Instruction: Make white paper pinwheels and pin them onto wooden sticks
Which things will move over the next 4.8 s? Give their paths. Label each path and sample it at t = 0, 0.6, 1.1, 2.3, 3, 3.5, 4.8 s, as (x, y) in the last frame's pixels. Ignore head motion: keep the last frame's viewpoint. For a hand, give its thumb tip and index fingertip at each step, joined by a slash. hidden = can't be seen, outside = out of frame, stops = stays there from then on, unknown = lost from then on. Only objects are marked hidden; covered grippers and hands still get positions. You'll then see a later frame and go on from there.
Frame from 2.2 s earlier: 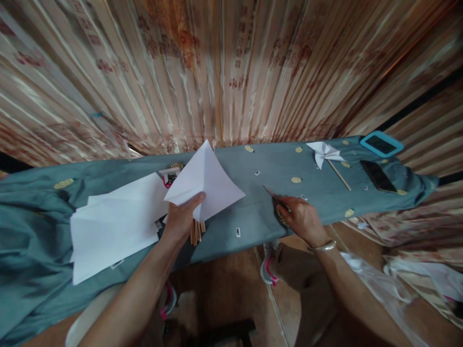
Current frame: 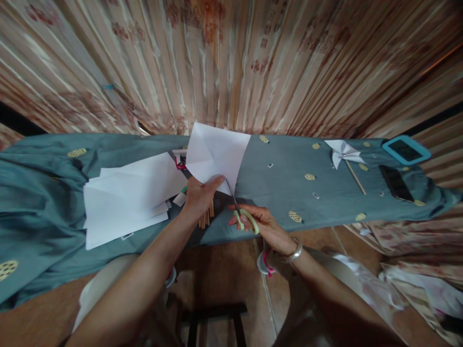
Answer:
creased white paper square: (216, 157) (223, 158) hidden (228, 161) (227, 158) (229, 157) (236, 157)
left hand: (224, 177)/(219, 173) (230, 184)/(226, 187) unknown
right hand: (238, 217)/(227, 211) (250, 215)/(235, 212) (251, 214)/(235, 212) (246, 218)/(235, 213) (244, 221)/(235, 211) stops

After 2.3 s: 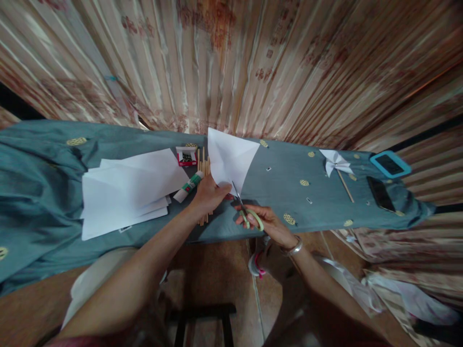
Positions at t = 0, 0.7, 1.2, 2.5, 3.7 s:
creased white paper square: (230, 161) (230, 159) (232, 158) (239, 158) (240, 161)

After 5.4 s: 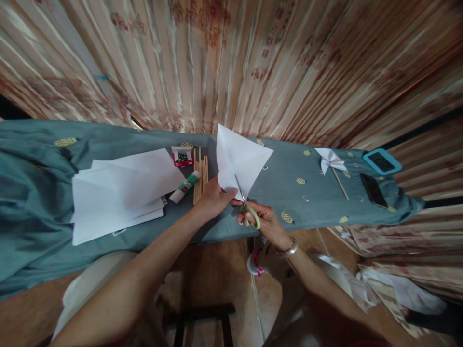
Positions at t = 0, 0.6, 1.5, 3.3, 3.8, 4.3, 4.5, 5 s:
creased white paper square: hidden (239, 163) (240, 165) hidden (250, 199) (253, 191) (253, 192) (247, 196)
green-handled scissors: (246, 205) (245, 204) (247, 205) (286, 192) (279, 184) (282, 180) (282, 179) (273, 182)
right hand: (244, 214)/(234, 206) (245, 213)/(238, 212) (245, 212)/(241, 215) (290, 193)/(272, 191) (267, 191)/(267, 186) (271, 185)/(273, 183) (271, 184)/(274, 183) (260, 187)/(265, 185)

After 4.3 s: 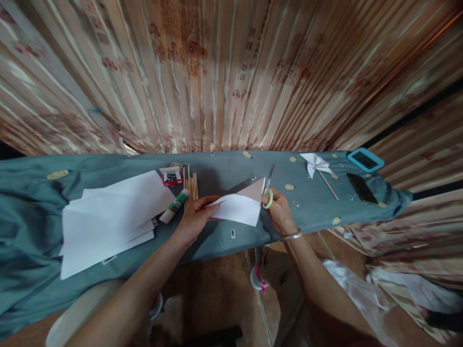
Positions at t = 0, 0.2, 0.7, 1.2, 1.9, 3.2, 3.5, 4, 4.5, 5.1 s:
creased white paper square: (240, 204) (240, 205) (236, 209) (213, 183) (218, 184) (219, 186) stops
green-handled scissors: (267, 190) (267, 190) (259, 193) (255, 206) (248, 223) stops
left hand: (224, 204)/(222, 199) (224, 206)/(223, 201) (225, 207)/(222, 201) (200, 187)/(198, 188) (204, 186)/(201, 187) stops
right hand: (256, 196)/(260, 194) (256, 195)/(260, 193) (247, 199)/(252, 196) (256, 211)/(245, 208) (249, 235)/(239, 230) (248, 233)/(238, 227) (249, 234)/(238, 226) (248, 234)/(237, 226) (249, 235)/(238, 228) (246, 239)/(237, 228)

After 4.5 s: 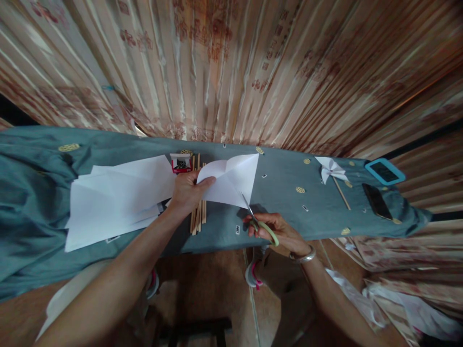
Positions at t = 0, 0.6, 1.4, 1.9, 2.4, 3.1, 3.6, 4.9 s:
creased white paper square: (231, 179) (231, 181) (230, 181) (231, 184) (232, 185) (233, 187) (235, 189) (237, 190)
left hand: (216, 179)/(214, 179) (215, 179)/(214, 179) (215, 179)/(214, 178) (218, 181)/(216, 183) (219, 182)/(216, 184) (220, 185)/(219, 187) (222, 187)/(220, 189) (224, 191)/(220, 194)

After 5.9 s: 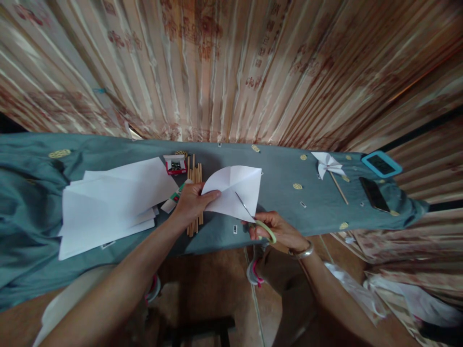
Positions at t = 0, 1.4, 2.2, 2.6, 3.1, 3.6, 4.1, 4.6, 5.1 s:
creased white paper square: (233, 191) (234, 193) (234, 192) (231, 188) (238, 207) (245, 215) (240, 191) (234, 182) (233, 184)
green-handled scissors: (255, 220) (254, 220) (254, 219) (252, 223) (293, 197) (275, 196) (273, 180) (267, 179) (265, 183)
left hand: (221, 193)/(217, 197) (222, 195)/(220, 198) (222, 194)/(219, 199) (219, 191)/(216, 194) (224, 205)/(220, 208) (229, 209)/(223, 183) (227, 199)/(208, 185) (224, 195)/(220, 192) (225, 194)/(221, 189)
right hand: (255, 231)/(245, 232) (253, 232)/(253, 235) (251, 234)/(253, 235) (254, 239)/(246, 236) (279, 207)/(281, 192) (260, 206)/(264, 194) (256, 187)/(264, 178) (252, 182)/(259, 182) (250, 188)/(255, 185)

